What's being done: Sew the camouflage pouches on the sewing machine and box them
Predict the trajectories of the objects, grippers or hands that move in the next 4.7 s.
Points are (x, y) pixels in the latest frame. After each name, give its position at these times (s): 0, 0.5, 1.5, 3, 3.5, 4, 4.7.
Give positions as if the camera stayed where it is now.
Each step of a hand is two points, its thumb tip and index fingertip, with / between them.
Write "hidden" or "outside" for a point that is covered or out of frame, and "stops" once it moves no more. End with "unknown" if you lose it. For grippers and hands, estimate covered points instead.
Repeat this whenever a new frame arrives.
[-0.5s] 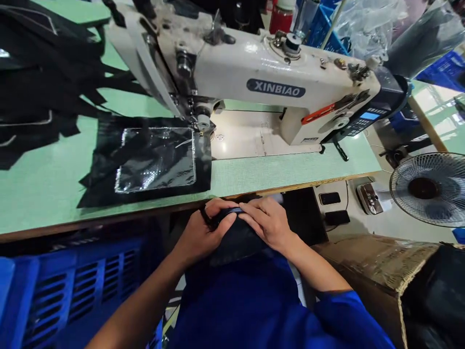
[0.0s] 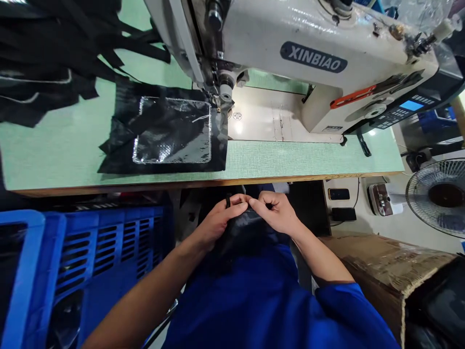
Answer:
dark camouflage zip pouch: (241, 233) (231, 228) (227, 214) (230, 225) (193, 210) (213, 171) (194, 194)
left hand: (252, 201)/(249, 209) (206, 187)/(213, 192) unknown
right hand: (246, 197)/(267, 214) (262, 189)/(260, 199) (235, 196)/(228, 196) unknown

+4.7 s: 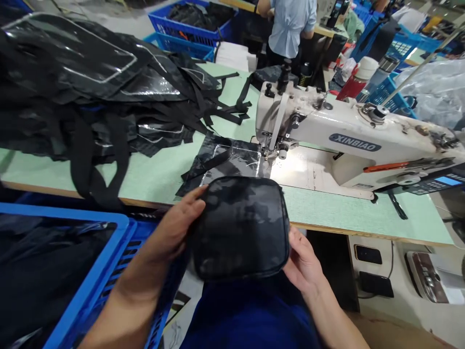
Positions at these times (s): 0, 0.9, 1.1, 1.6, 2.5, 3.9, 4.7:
dark camouflage zip pouch: (240, 228) (207, 184) (211, 175) (221, 163) (214, 166) (222, 151) (228, 143)
dark fabric panel with clear window and straps: (227, 163) (227, 163) (227, 163) (227, 163) (233, 177) (231, 161) (233, 152)
right hand: (286, 231)/(281, 228) (235, 178)/(240, 177) (237, 179)/(242, 177) (262, 168)/(251, 168) (256, 195)/(256, 183) (261, 176)/(261, 166) (272, 166)/(270, 167)

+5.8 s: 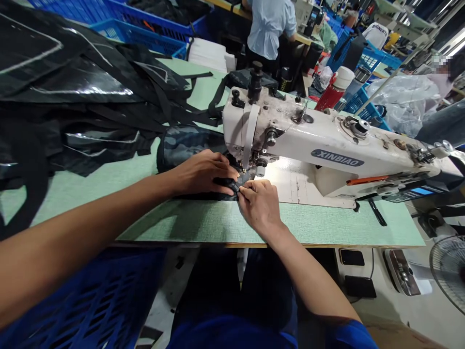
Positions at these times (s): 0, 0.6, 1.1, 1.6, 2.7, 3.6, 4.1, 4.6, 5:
dark camouflage zip pouch: (198, 160) (199, 158) (202, 146) (197, 146) (182, 188) (187, 193) (190, 192) (194, 189) (194, 182)
dark fabric panel with clear window and straps: (207, 169) (207, 166) (207, 153) (202, 152) (195, 196) (197, 202) (195, 199) (197, 194) (196, 186)
left hand: (231, 189)/(236, 180) (230, 189)/(237, 178) (232, 175)/(234, 170) (234, 171)/(231, 166) (237, 166)/(228, 167) (237, 163)/(234, 165) (225, 200)/(234, 186) (225, 209)/(233, 192) (231, 193)/(232, 182)
right hand: (239, 194)/(236, 197) (239, 200)/(237, 200) (244, 193)/(237, 190) (249, 182)/(248, 193) (243, 193)/(236, 189) (245, 189)/(239, 185) (229, 233)/(224, 222) (231, 231)/(226, 219) (238, 214)/(234, 206)

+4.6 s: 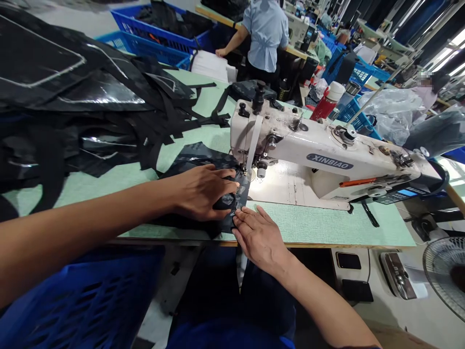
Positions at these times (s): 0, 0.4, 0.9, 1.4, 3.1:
dark camouflage zip pouch: (198, 189) (198, 182) (201, 179) (203, 178) (207, 157)
dark fabric panel with clear window and straps: (201, 194) (200, 186) (201, 185) (204, 184) (209, 161)
left hand: (227, 209)/(234, 193) (232, 194)/(233, 184) (232, 183)/(239, 179) (226, 199)/(233, 188) (234, 175)/(235, 166)
right hand: (232, 230)/(228, 219) (239, 214)/(235, 206) (245, 191)/(237, 200) (244, 207)/(242, 207) (241, 192)/(238, 192)

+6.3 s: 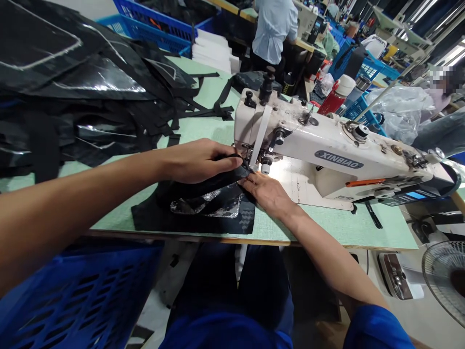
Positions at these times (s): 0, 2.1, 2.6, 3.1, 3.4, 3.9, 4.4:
dark camouflage zip pouch: (207, 176) (211, 166) (211, 169) (207, 170) (208, 171) (208, 169) (207, 168)
dark fabric panel with clear window and straps: (200, 206) (211, 176) (208, 179) (203, 179) (204, 179) (207, 176) (207, 173)
right hand: (248, 186)/(236, 187) (245, 242)/(241, 237) (252, 179)/(251, 183) (239, 173)/(241, 172) (240, 183)/(240, 181) (243, 192)/(237, 195) (240, 208)/(234, 201)

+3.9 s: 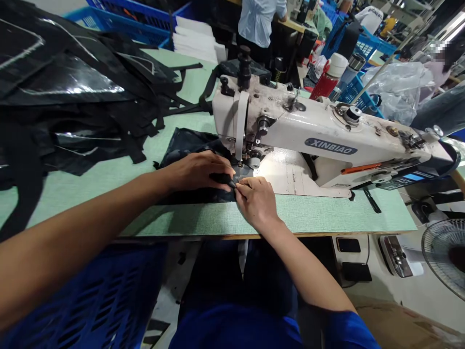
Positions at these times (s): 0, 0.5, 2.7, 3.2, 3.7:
dark camouflage zip pouch: (199, 169) (198, 168) (192, 185) (194, 193) (195, 190)
dark fabric panel with clear window and straps: (199, 176) (198, 174) (194, 195) (194, 203) (195, 199)
right hand: (237, 190)/(233, 193) (235, 206)/(229, 200) (224, 197)/(221, 188) (235, 194)/(228, 187) (244, 192)/(233, 190)

